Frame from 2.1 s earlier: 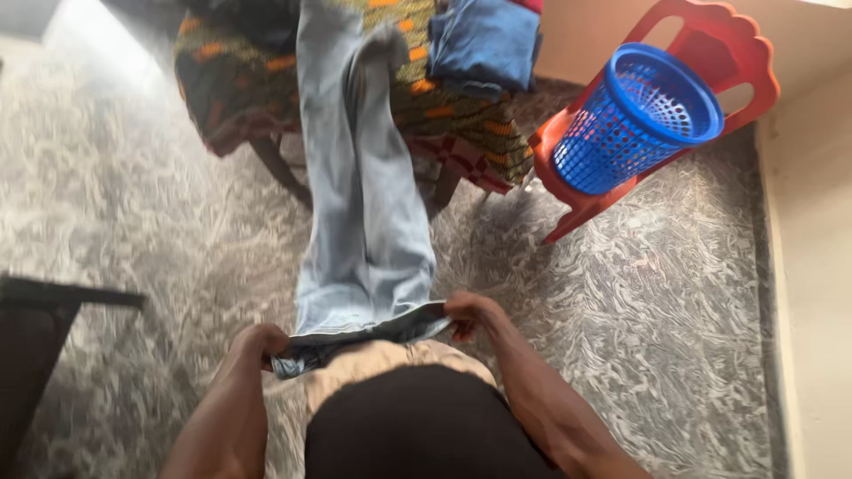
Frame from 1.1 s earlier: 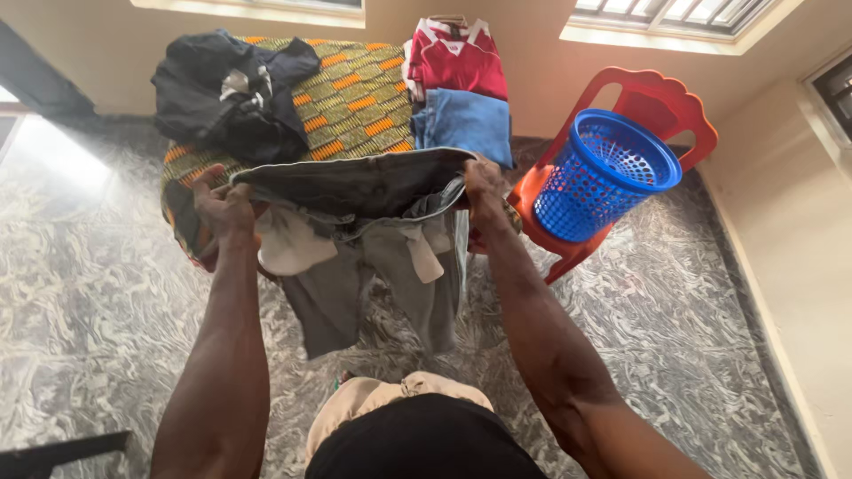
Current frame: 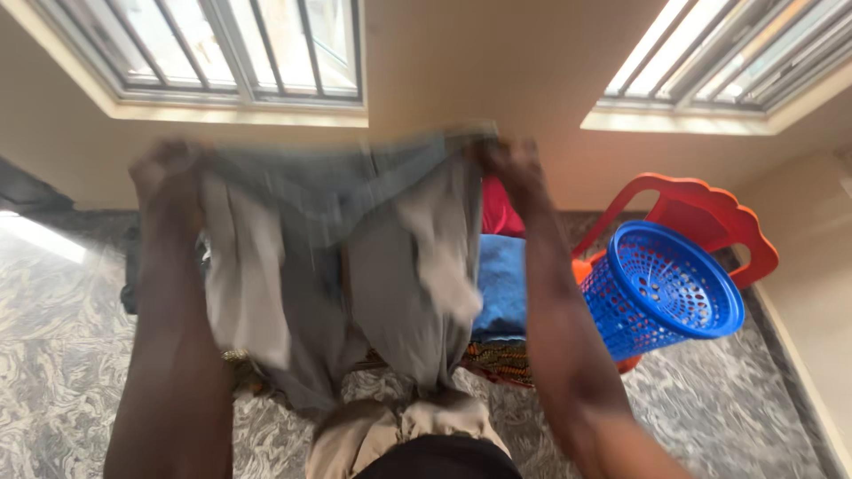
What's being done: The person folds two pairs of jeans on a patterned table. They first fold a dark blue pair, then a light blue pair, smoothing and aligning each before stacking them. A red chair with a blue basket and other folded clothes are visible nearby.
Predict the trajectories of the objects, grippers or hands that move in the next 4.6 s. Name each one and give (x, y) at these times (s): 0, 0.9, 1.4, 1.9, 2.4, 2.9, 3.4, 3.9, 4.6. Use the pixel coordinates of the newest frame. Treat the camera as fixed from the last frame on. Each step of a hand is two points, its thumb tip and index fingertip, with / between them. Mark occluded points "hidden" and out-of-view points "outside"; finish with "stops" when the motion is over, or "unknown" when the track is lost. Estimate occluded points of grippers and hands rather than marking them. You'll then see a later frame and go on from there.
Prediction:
light blue jeans: (346, 266) (325, 260) (335, 260) (353, 269) (349, 270) (380, 253) (383, 250) (379, 241) (368, 248)
left hand: (203, 155)/(194, 150) (280, 266)/(252, 256) (275, 320)/(250, 325) (277, 349)/(260, 345) (258, 335)/(249, 339) (419, 326)/(417, 307) (401, 318)/(409, 320) (363, 268)/(346, 268) (336, 229)/(337, 231)
right hand: (475, 156)/(483, 157) (332, 230)/(341, 224) (242, 239)/(276, 217) (286, 229)/(288, 242) (306, 232)/(301, 232) (400, 211)/(402, 215) (408, 219)/(414, 204) (391, 183)/(403, 167) (377, 187)/(389, 186)

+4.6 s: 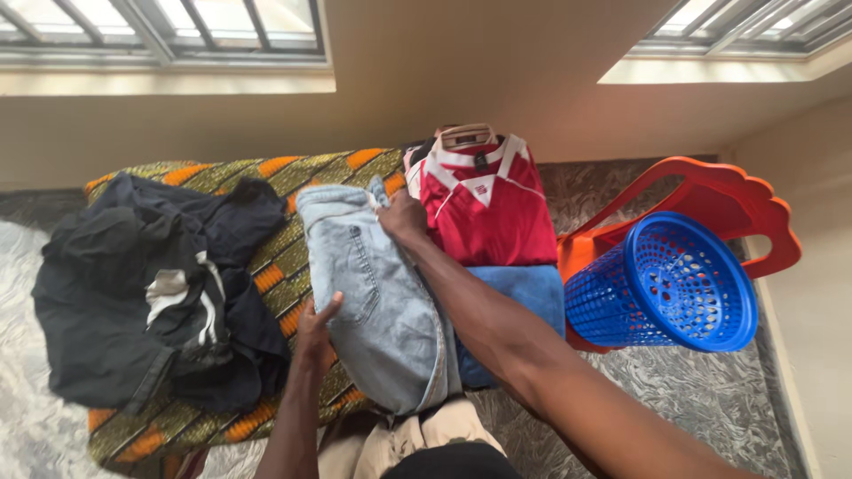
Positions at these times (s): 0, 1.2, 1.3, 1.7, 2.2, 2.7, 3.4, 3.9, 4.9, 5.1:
light blue jeans: (379, 299) (347, 286) (356, 285) (360, 295) (369, 306) (383, 339) (369, 304) (367, 288) (352, 296) (364, 287)
left hand: (340, 295)/(338, 286) (355, 381)/(352, 393) (358, 382)/(354, 388) (371, 407)/(363, 406) (376, 401)/(367, 401) (363, 418)/(356, 408) (310, 358)/(331, 351) (313, 322)/(340, 321) (305, 281)/(278, 270) (313, 234)/(298, 232)
right hand: (379, 207)/(393, 201) (404, 357)/(412, 330) (403, 367)/(415, 347) (414, 378)/(414, 373) (437, 381)/(437, 377) (466, 373)/(467, 368) (415, 349)/(433, 338) (411, 325)/(428, 325) (362, 228)/(373, 217) (363, 207)/(397, 182)

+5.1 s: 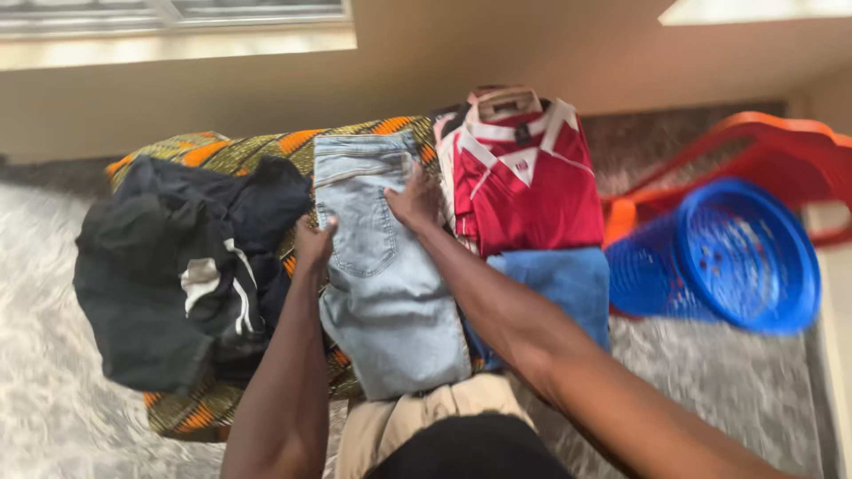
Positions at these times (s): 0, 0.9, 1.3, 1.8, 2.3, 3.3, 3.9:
light blue jeans: (386, 273) (380, 255) (377, 290) (396, 324) (398, 325) (366, 251) (381, 278)
left hand: (331, 222)/(315, 218) (327, 190)/(319, 179) (305, 229)/(304, 222) (353, 320)/(325, 314) (355, 315)/(331, 314) (323, 200)/(290, 186) (345, 235)/(330, 226)
right hand: (380, 191)/(415, 162) (412, 148)/(411, 150) (422, 209)/(420, 204) (427, 277)/(443, 265) (422, 277)/(439, 256) (381, 163)/(389, 152) (398, 209)/(417, 207)

